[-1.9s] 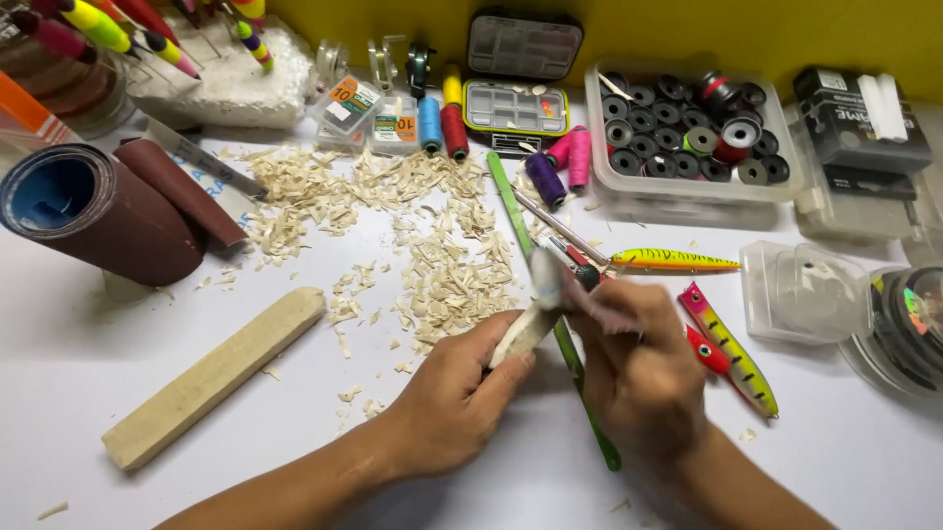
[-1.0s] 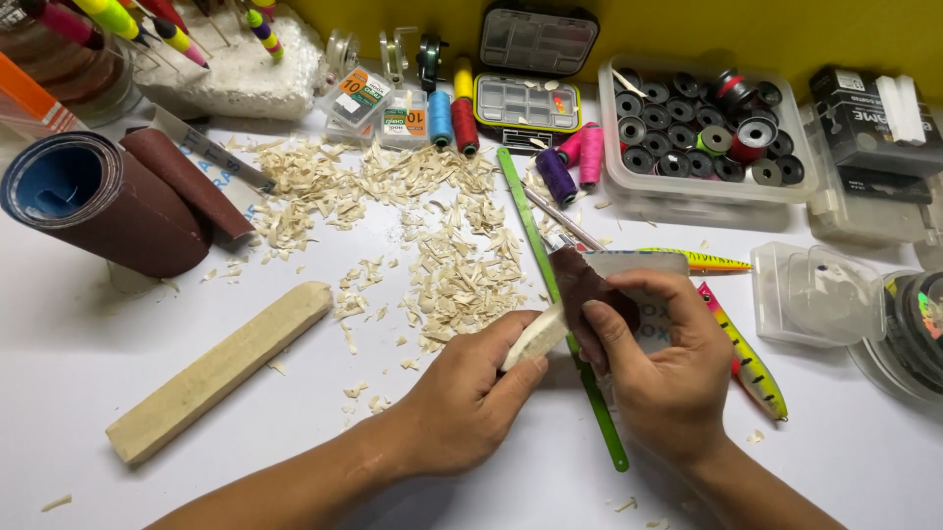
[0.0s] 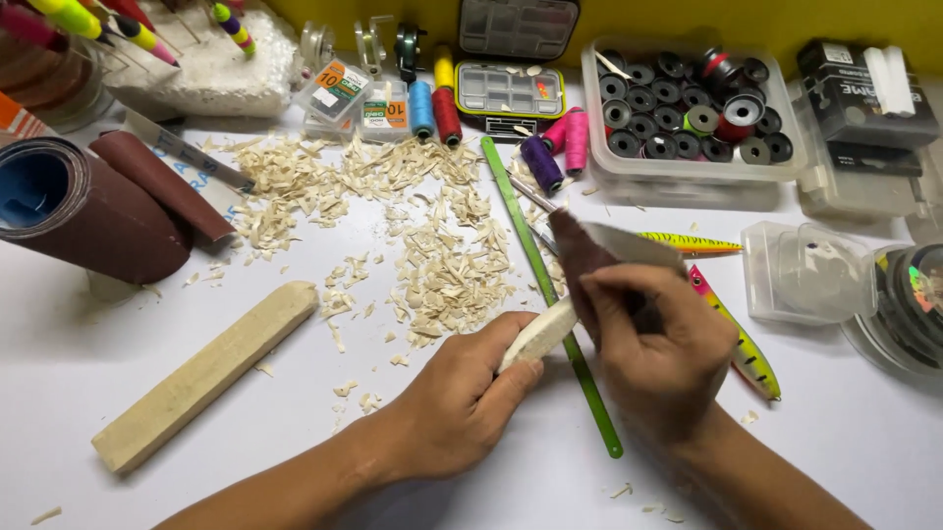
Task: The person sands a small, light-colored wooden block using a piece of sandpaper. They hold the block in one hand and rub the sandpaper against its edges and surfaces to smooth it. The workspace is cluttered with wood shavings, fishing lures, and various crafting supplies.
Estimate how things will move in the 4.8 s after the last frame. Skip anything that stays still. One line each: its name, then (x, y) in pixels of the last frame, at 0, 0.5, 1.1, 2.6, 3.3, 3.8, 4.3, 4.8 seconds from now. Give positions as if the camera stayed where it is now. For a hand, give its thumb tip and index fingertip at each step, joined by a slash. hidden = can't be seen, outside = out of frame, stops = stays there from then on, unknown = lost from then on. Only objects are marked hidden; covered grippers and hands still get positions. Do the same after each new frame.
folded piece of maroon sandpaper: (604, 269) (599, 271) (573, 304) (565, 302) (601, 273) (606, 271) (587, 278) (581, 290)
left hand: (536, 359)/(548, 353) (531, 360)/(547, 345) (535, 364)/(552, 353) (534, 365)/(543, 361) (533, 361)/(557, 334) (536, 358)/(559, 331) (534, 357)/(554, 336) (540, 359)/(556, 349)
right hand: (597, 275)/(599, 278) (591, 283)/(594, 284) (556, 339)/(565, 340) (557, 332)/(558, 339) (586, 284)/(595, 298) (592, 281)/(598, 298) (572, 299)/(580, 306) (564, 313)/(577, 314)

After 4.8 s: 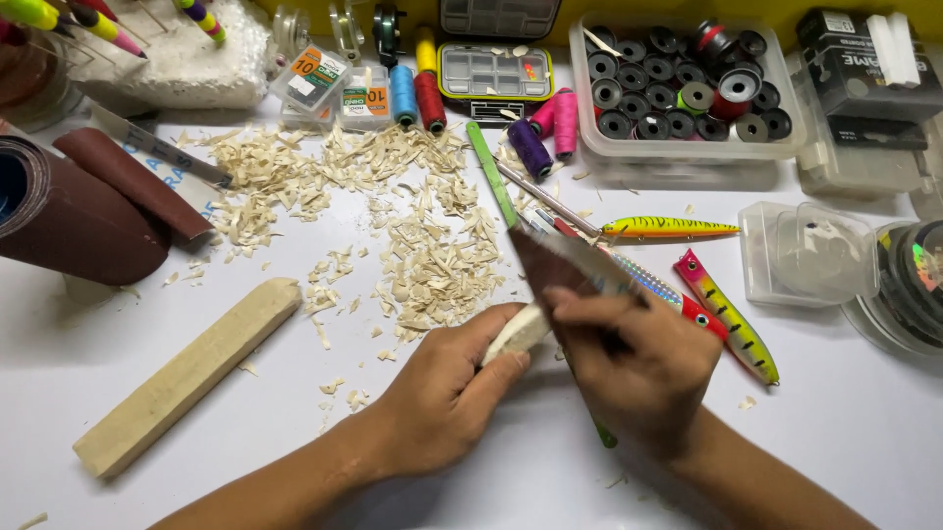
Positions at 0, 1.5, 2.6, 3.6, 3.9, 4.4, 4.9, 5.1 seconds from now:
small carved wooden block: (517, 334) (513, 352) (509, 355) (517, 338) (518, 341) (520, 321) stops
folded piece of maroon sandpaper: (567, 280) (555, 302) (551, 305) (579, 280) (574, 284) (596, 270) (600, 266) (610, 255)
left hand: (526, 352)/(543, 341) (526, 369)/(529, 366) (524, 371)/(523, 368) (522, 364)/(540, 343) (526, 363)/(534, 359) (512, 341)/(538, 339) (513, 342)/(522, 373) (512, 338)/(511, 376)
right hand: (551, 304)/(564, 305) (536, 329)/(551, 335) (534, 335)/(548, 339) (557, 304)/(568, 314) (553, 312)/(562, 322) (571, 286)/(585, 303) (579, 286)/(591, 297) (586, 260)/(600, 276)

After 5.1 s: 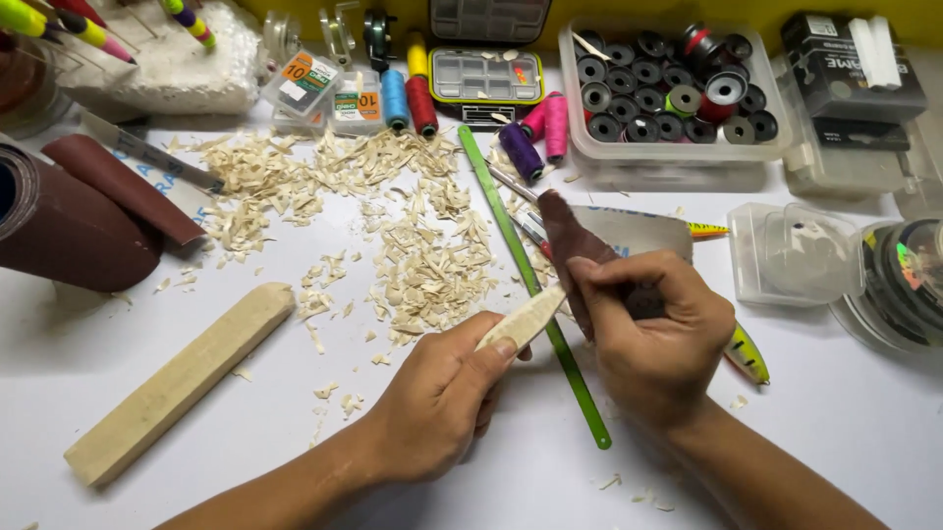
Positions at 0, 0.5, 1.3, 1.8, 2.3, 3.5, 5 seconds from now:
folded piece of maroon sandpaper: (604, 258) (608, 258) (587, 271) (600, 264) (598, 263) (582, 281) (617, 259)
left hand: (508, 339)/(506, 377) (506, 337)/(515, 373) (506, 338)/(518, 372) (509, 336)/(514, 372) (504, 336)/(513, 370) (515, 353)/(516, 362) (509, 355)/(525, 310)
right hand: (581, 262)/(594, 278) (585, 263)/(598, 281) (564, 291)/(576, 302) (576, 281)/(590, 291) (576, 275)/(588, 289) (565, 294)/(577, 306) (601, 262)/(618, 266)

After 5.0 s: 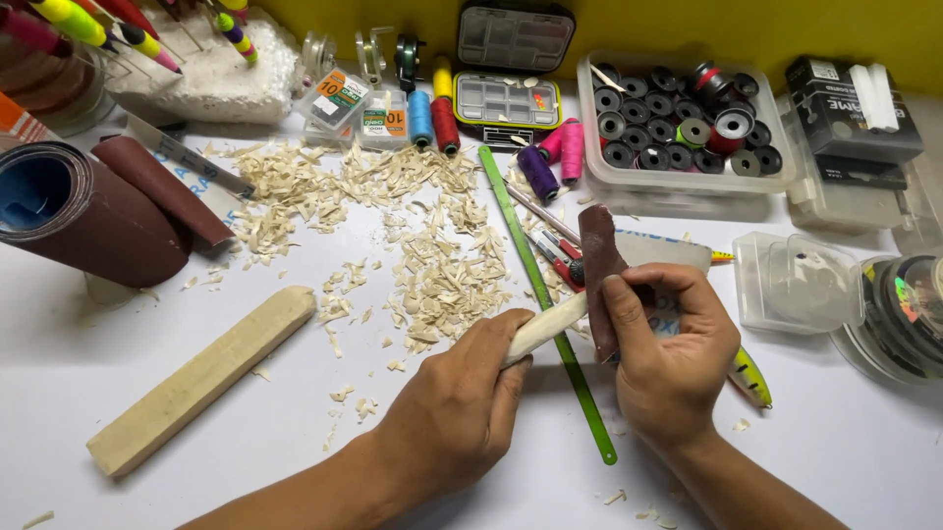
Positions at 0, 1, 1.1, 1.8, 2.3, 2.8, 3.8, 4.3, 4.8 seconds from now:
small carved wooden block: (542, 328) (518, 365) (511, 376) (508, 376) (500, 379) (500, 379) (509, 365) (527, 349) (538, 286)
folded piece of maroon sandpaper: (625, 277) (590, 299) (566, 320) (564, 323) (552, 329) (555, 330) (569, 313) (594, 296) (668, 242)
left hand: (520, 365)/(536, 322) (539, 385)/(519, 353) (534, 392)/(517, 357) (513, 397)/(507, 361) (513, 394)/(501, 364) (515, 397)/(501, 361) (508, 392)/(507, 357) (537, 353)/(537, 343) (550, 262)/(551, 280)
right hand: (609, 279)/(626, 283) (571, 314)/(585, 319) (550, 340)/(565, 340) (543, 354)/(553, 346) (532, 363)/(545, 361) (532, 363)/(543, 364) (546, 332)/(560, 344) (578, 315)/(580, 320) (628, 278)/(653, 253)

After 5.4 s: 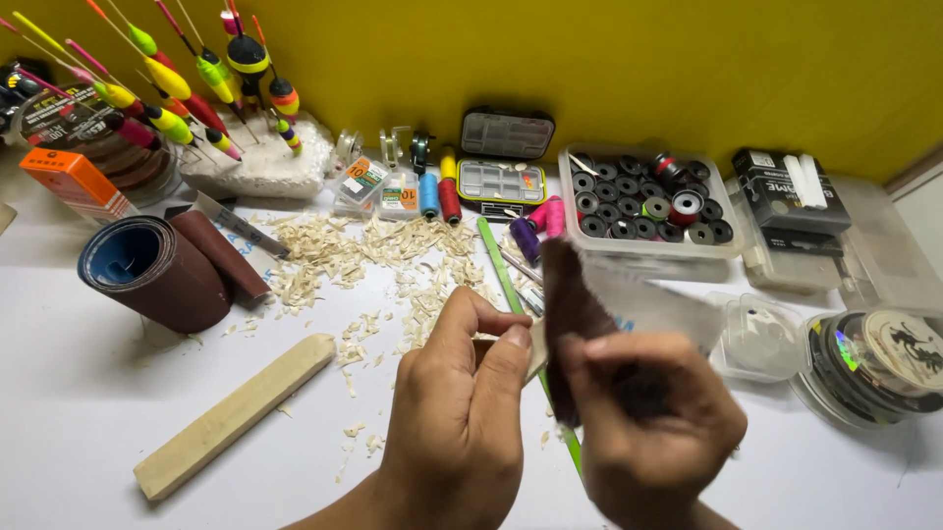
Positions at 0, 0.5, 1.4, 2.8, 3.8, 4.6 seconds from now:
folded piece of maroon sandpaper: (604, 319) (609, 337) (606, 331) (577, 320) (585, 316) (590, 307)
right hand: (571, 346)/(594, 355) (573, 362)/(594, 379) (563, 351)/(584, 384) (544, 335)/(562, 355) (547, 335)/(565, 358) (562, 313)/(577, 330)

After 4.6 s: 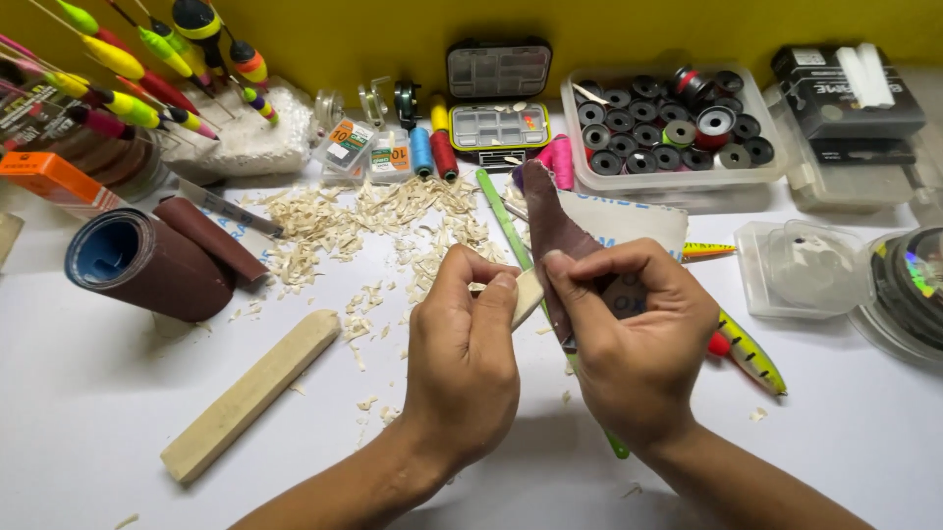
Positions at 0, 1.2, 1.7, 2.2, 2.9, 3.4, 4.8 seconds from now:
small carved wooden block: (523, 296) (516, 298) (513, 317) (515, 323) (535, 301) (550, 294) (546, 308)
folded piece of maroon sandpaper: (586, 247) (580, 247) (570, 268) (577, 267) (606, 248) (627, 235) (612, 256)
left hand: (504, 278)/(507, 302) (497, 279)/(498, 303) (497, 283)/(502, 304) (498, 284)/(504, 306) (511, 294)/(513, 306) (523, 305)/(527, 305) (526, 311)/(532, 300)
right hand: (554, 258)/(572, 275) (549, 260)/(565, 276) (536, 286)/(561, 313) (540, 295)/(562, 323) (563, 263)/(585, 289) (585, 242)/(607, 268) (565, 269)/(590, 307)

